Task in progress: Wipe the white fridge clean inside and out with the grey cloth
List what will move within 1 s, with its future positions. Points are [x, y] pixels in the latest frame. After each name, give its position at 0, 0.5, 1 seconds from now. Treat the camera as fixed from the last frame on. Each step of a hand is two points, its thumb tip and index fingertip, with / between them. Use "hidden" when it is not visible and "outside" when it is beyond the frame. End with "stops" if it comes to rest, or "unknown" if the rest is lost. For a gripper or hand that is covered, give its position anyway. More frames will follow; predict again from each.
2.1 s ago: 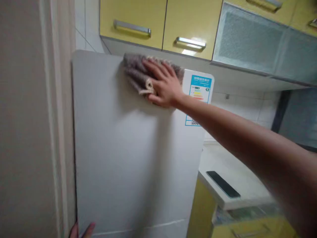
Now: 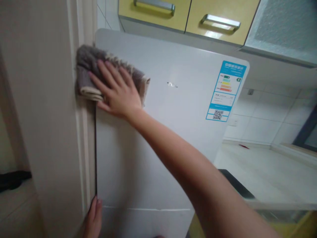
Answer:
grey cloth: [110, 77] [132, 200] [206, 130]
left hand: [99, 201]/[97, 197] [102, 205]/[101, 190] [103, 205]/[100, 194]
right hand: [96, 102]/[96, 71] [132, 210]/[126, 205] [213, 150]/[199, 135]

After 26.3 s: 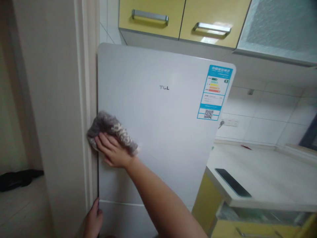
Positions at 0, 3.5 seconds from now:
grey cloth: [110, 134] [208, 61]
right hand: [105, 157]/[96, 141] [184, 47]/[191, 54]

